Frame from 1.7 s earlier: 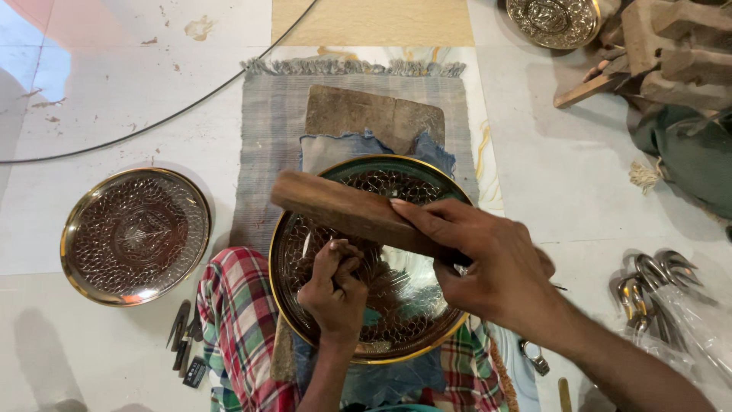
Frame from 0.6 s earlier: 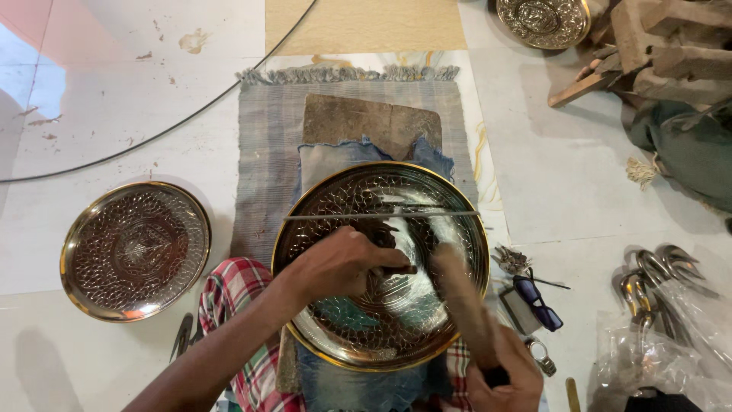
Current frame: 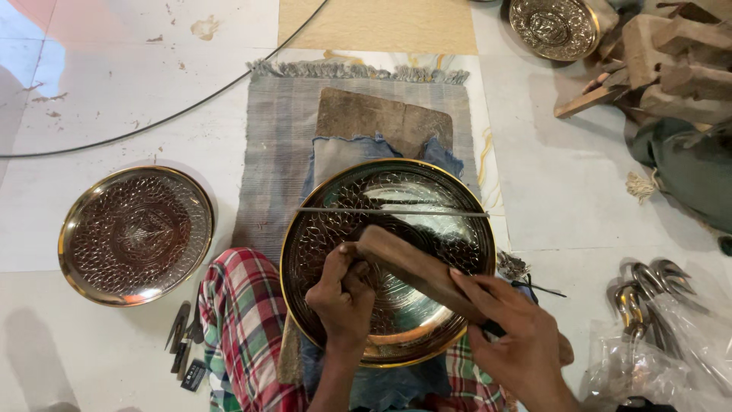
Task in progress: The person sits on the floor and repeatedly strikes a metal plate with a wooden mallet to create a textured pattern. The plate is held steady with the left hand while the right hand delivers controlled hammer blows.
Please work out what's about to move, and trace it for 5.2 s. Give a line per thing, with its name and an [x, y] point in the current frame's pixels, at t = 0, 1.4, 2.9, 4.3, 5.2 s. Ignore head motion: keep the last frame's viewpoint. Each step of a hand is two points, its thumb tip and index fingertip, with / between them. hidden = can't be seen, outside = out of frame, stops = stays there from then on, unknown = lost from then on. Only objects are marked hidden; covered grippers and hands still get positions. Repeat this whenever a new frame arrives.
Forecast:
wooden mallet stick: [455, 291] [455, 241] [467, 326] [479, 292] [448, 292]
small metal chisel: [348, 251] hidden [384, 255] [392, 265] [349, 259]
left hand: [346, 265]/[353, 241] [349, 264]/[356, 241] [355, 264]/[388, 250] [365, 274]/[393, 258] [345, 275]/[355, 247]
right hand: [476, 328]/[459, 274] [490, 278]/[424, 221] [469, 368]/[472, 307] [490, 330]/[478, 276] [456, 328]/[449, 266]

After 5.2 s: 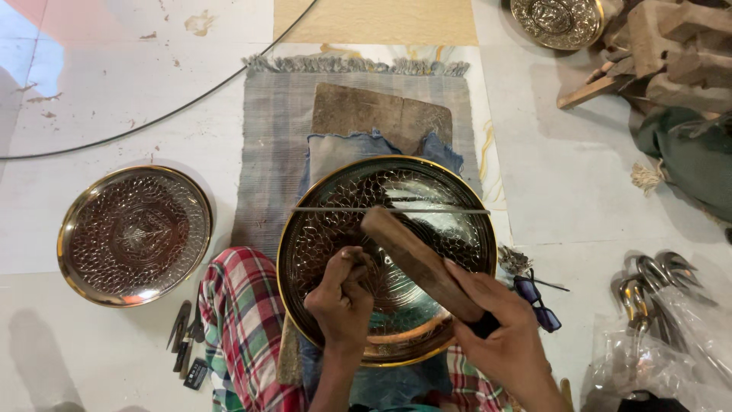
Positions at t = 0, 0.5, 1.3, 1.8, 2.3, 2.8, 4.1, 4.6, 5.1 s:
wooden mallet stick: [448, 288] [430, 244] [461, 255] [454, 253] [413, 237] [444, 246] [472, 344] [468, 331] [457, 258]
small metal chisel: [349, 256] hidden hidden [347, 263] [345, 270] hidden [406, 284] [351, 266] hidden
left hand: [345, 273]/[354, 245] [354, 280]/[357, 252] [362, 283]/[361, 251] [357, 275]/[363, 263] [352, 281]/[348, 259] [368, 288]/[356, 264] [373, 283]/[420, 277] [355, 275]/[362, 260] [357, 284]/[356, 246]
right hand: [457, 324]/[450, 263] [470, 283]/[410, 218] [490, 282]/[423, 235] [487, 282]/[418, 219] [460, 267]/[399, 212] [460, 271]/[390, 252] [483, 372]/[500, 335] [463, 364]/[481, 315] [480, 290]/[420, 247]

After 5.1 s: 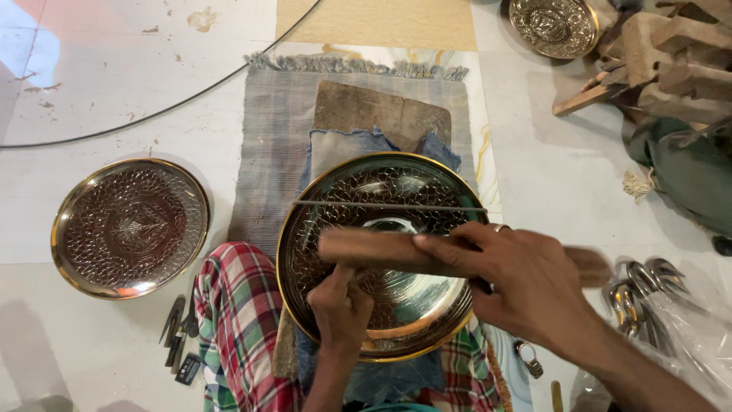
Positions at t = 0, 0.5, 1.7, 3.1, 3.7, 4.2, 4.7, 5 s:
wooden mallet stick: [453, 256] [441, 252] [457, 351] [457, 281] [462, 320] [451, 359] [490, 343] [484, 330]
small metal chisel: hidden hidden [402, 285] hidden hidden [404, 298] [207, 302] [188, 313]
left hand: [353, 282]/[353, 244] [349, 278]/[351, 257] [365, 284]/[414, 281] [350, 281]/[364, 266] [366, 286]/[393, 279] [373, 291]/[412, 296] [229, 305]/[215, 291] [213, 312]/[197, 297]
right hand: [475, 290]/[417, 245] [476, 286]/[414, 224] [455, 384]/[473, 348] [474, 318]/[436, 266] [471, 355]/[467, 306] [449, 385]/[468, 350] [452, 374]/[471, 342] [449, 366]/[460, 338]

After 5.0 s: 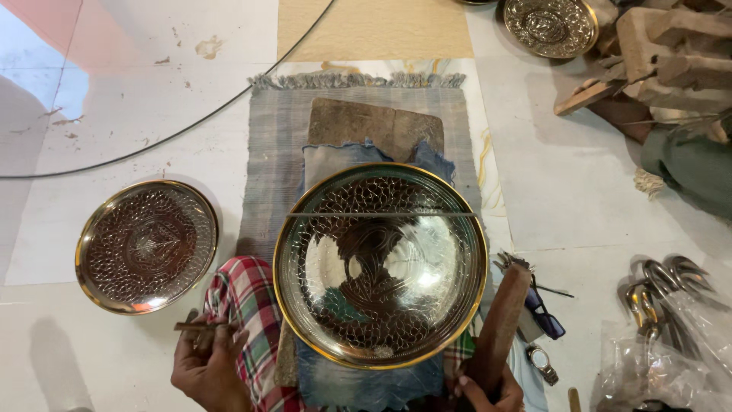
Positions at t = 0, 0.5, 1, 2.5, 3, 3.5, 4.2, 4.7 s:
wooden mallet stick: [496, 336] [482, 345] [479, 328] [427, 220] [454, 243] [486, 303] [480, 245] [447, 243]
small metal chisel: [201, 326] [311, 246] [388, 239] [362, 255] [384, 250] [405, 245] [398, 244] [379, 240]
left hand: [224, 324]/[209, 310] [316, 249]/[334, 248] [369, 249]/[392, 229] [366, 271]/[373, 252] [371, 257]/[385, 240] [380, 259]/[410, 244] [374, 264]/[396, 239] [366, 272]/[375, 249]
right hand: [462, 375]/[472, 345] [458, 374]/[468, 356] [461, 366]/[482, 326] [478, 266]/[429, 198] [481, 280]/[424, 224] [490, 345]/[496, 284] [493, 286]/[494, 222] [479, 272]/[424, 216]

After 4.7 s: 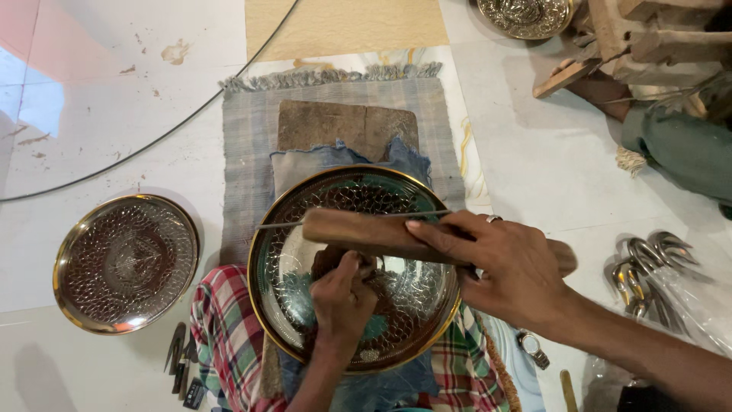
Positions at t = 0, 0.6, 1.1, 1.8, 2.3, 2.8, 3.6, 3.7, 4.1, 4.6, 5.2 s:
wooden mallet stick: [428, 240] [460, 252] [455, 279] [458, 305] [458, 329] [455, 325] [467, 310] [462, 311] [447, 290] [457, 270] [468, 322]
small metal chisel: [362, 240] [339, 238] [380, 249] [388, 264] [397, 274] [389, 270] [329, 231] [340, 230] [359, 230] [370, 242] [384, 257]
left hand: [353, 272]/[360, 248] [359, 252]/[360, 239] [353, 272]/[379, 240] [364, 267]/[402, 257] [365, 275]/[407, 268] [354, 271]/[396, 262] [341, 245]/[346, 234] [339, 241]/[348, 229] [335, 246]/[359, 220] [341, 253]/[370, 226] [349, 260]/[391, 251]
right hand: [462, 267]/[402, 216] [455, 298]/[470, 231] [467, 326]/[469, 271] [467, 350]/[469, 296] [459, 368]/[471, 324] [466, 371]/[469, 319] [463, 363]/[477, 308] [453, 356]/[473, 304] [462, 333]/[459, 276] [470, 302]/[455, 251] [462, 353]/[485, 311]

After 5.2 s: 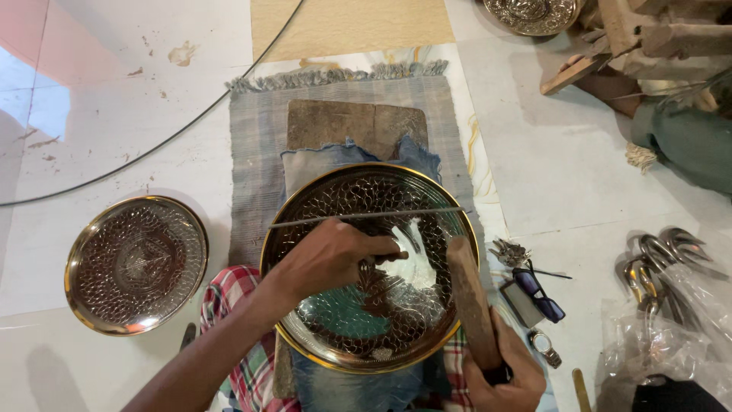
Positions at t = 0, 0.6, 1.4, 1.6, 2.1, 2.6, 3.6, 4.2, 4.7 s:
wooden mallet stick: [478, 320] [463, 309] [443, 252] [438, 233] [443, 220] [469, 281] [432, 258] [423, 220] [440, 231]
small metal chisel: [393, 256] [395, 254] [351, 233] [354, 234] [362, 232] [385, 246] [340, 234] [316, 239] [357, 235]
left hand: [357, 259]/[400, 250] [359, 260]/[395, 246] [338, 249]/[352, 228] [337, 246]/[354, 227] [339, 252]/[362, 231] [354, 254]/[385, 244] [335, 251]/[345, 229] [336, 251]/[342, 240] [338, 251]/[358, 229]
right hand: [473, 352]/[495, 309] [472, 350]/[479, 297] [464, 286]/[434, 221] [455, 272]/[437, 199] [471, 265]/[453, 194] [477, 315]/[486, 261] [453, 290]/[439, 233] [454, 257]/[401, 195] [462, 270]/[440, 206]

